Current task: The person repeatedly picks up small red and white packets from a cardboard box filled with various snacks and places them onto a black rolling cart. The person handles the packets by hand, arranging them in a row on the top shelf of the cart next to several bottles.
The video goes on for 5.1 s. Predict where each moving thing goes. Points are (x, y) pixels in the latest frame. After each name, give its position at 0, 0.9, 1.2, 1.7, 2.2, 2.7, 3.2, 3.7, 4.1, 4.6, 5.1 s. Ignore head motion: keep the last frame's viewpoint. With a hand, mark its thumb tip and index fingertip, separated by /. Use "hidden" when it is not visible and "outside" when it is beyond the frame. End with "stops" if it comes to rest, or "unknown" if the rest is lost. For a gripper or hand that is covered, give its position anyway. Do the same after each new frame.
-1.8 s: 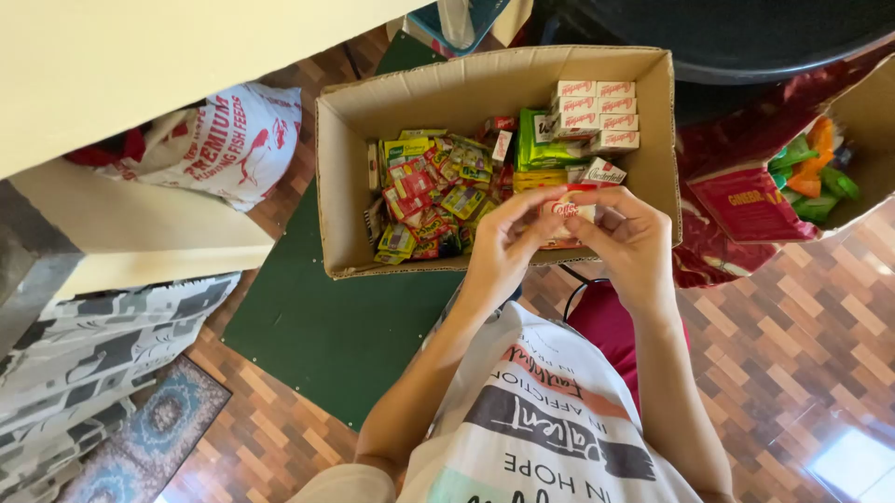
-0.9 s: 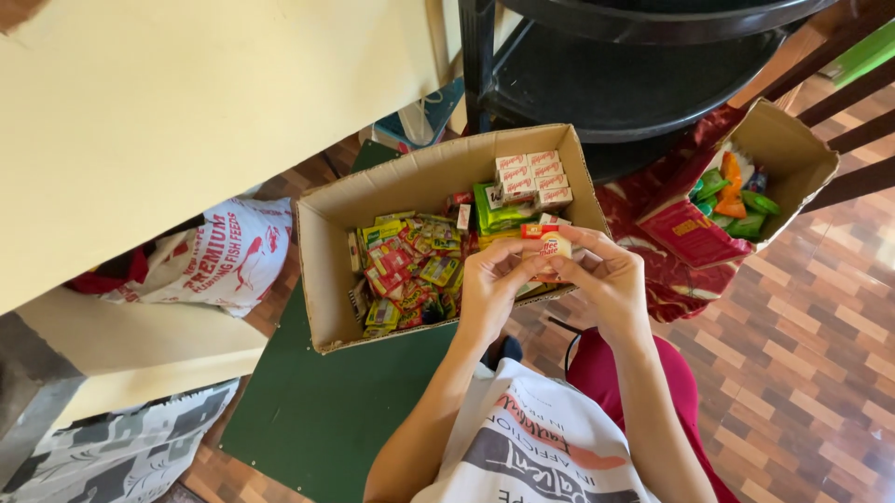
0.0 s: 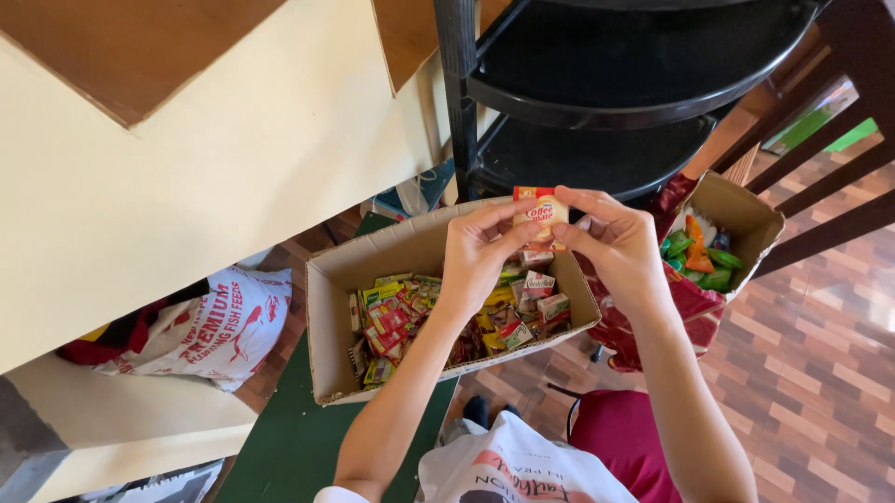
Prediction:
red and white Coffee-mate sachet: (540, 218) (612, 8) outside outside outside outside outside outside outside outside outside
left hand: (536, 228)/(537, 200) (574, 43)/outside outside outside outside outside outside outside outside outside outside
right hand: (558, 231)/(557, 193) (620, 51)/outside outside outside outside outside outside outside outside outside outside

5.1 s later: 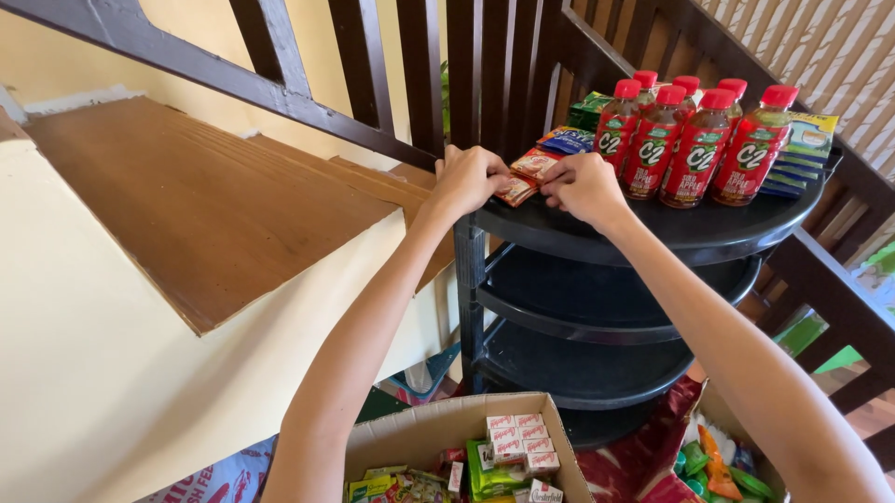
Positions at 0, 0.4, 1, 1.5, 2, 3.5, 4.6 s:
red and white Coffee-mate sachet: (515, 189) (514, 188) (520, 191) (504, 219) (504, 219) hidden hidden
left hand: (509, 183)/(507, 175) (513, 196)/(508, 186) (518, 187)/(512, 182) (497, 224)/(498, 217) (426, 331)/(428, 328) (391, 494)/(389, 480) (390, 449)/(369, 430)
right hand: (551, 186)/(544, 181) (546, 197)/(545, 175) (535, 190)/(537, 184) (504, 225)/(505, 217) (436, 333)/(437, 324) (410, 494)/(404, 489) (418, 450)/(398, 431)

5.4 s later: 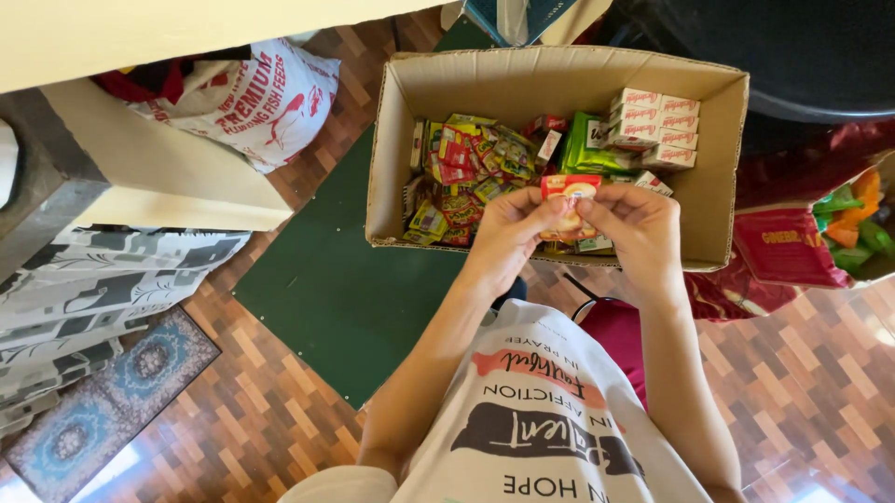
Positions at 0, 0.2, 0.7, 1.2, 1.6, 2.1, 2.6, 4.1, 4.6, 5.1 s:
red and white Coffee-mate sachet: (569, 205) (590, 220) (619, 247) (628, 256) (629, 249) (627, 243) (641, 239) (640, 243) (707, 182) (851, 63)
left hand: (556, 202)/(566, 200) (578, 213)/(585, 211) (605, 218)/(622, 230) (631, 247)/(632, 244) (625, 241)/(633, 231) (620, 249)/(597, 205) (622, 249)/(597, 211) (625, 251)/(639, 223) (689, 198)/(715, 159) (820, 80)/(861, 28)
right hand: (585, 204)/(584, 196) (601, 222)/(604, 218) (641, 232)/(638, 242) (648, 246)/(641, 243) (643, 251)/(646, 231) (636, 256)/(643, 227) (654, 257)/(695, 202) (649, 263)/(659, 232) (714, 208)/(730, 168) (871, 98)/outside

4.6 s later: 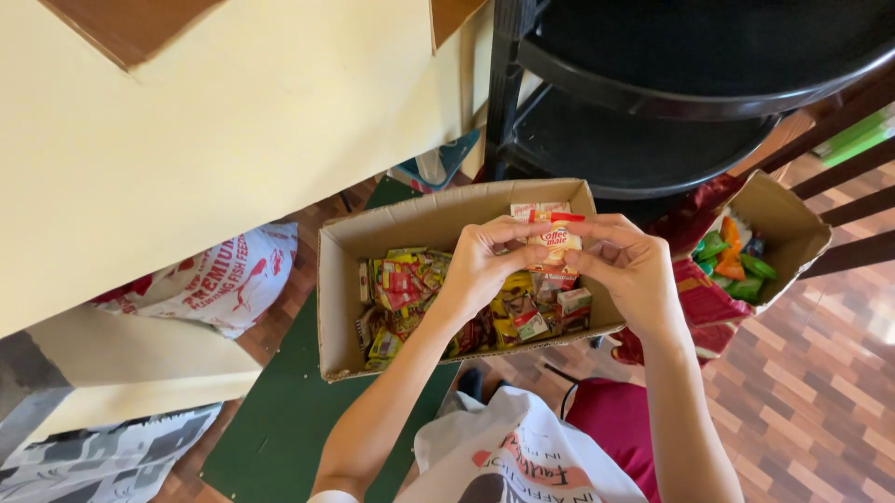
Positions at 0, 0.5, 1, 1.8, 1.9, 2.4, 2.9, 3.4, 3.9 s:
red and white Coffee-mate sachet: (555, 240) (584, 155) (642, 0) outside outside outside outside outside outside
left hand: (546, 255)/(552, 224) (572, 168)/(581, 136) (623, 4)/outside outside outside outside outside outside outside
right hand: (568, 257)/(567, 227) (604, 172)/(608, 138) (670, 20)/outside outside outside outside outside outside outside

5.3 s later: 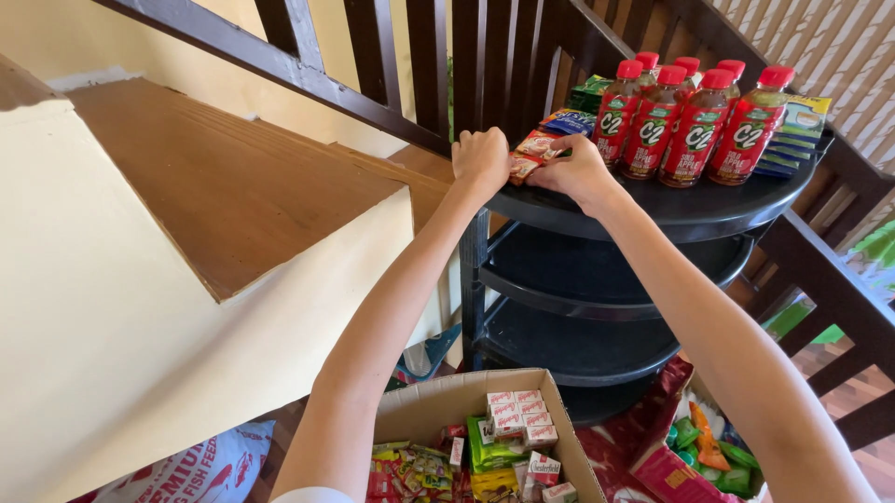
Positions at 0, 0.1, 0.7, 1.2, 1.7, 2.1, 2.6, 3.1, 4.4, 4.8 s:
left hand: (507, 158)/(500, 153) (506, 156)/(500, 152) (543, 182)/(508, 162) (535, 180)/(512, 162) (542, 172)/(514, 165) (527, 165)/(507, 158) (520, 154)/(523, 147) (530, 147)/(537, 148) (494, 150)/(499, 150) (490, 149)/(496, 151)
right hand: (537, 175)/(551, 146) (545, 168)/(557, 143) (553, 161)/(556, 143) (553, 160)/(551, 148) (553, 164)/(551, 155) (553, 162)/(550, 152) (563, 162)/(556, 149) (566, 158)/(568, 138) (549, 160)/(543, 144) (545, 156)/(539, 145)

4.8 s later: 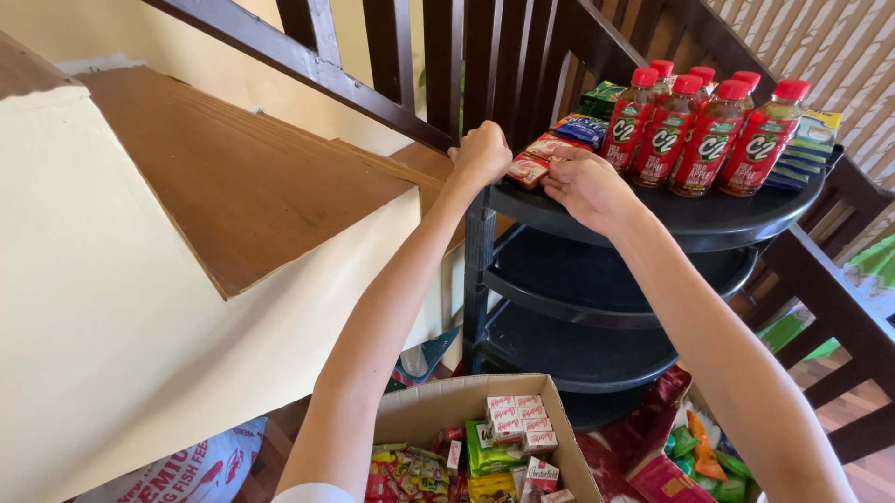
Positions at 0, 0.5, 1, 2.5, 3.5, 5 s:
left hand: (497, 152)/(504, 155) (509, 150)/(510, 144) (506, 248)/(503, 241) (386, 468)/(393, 447) (386, 466)/(394, 450) (412, 431)/(405, 416)
right hand: (553, 161)/(547, 150) (562, 160)/(556, 147) (511, 238)/(509, 235) (412, 481)/(404, 467) (428, 442)/(427, 434) (421, 423)/(427, 395)

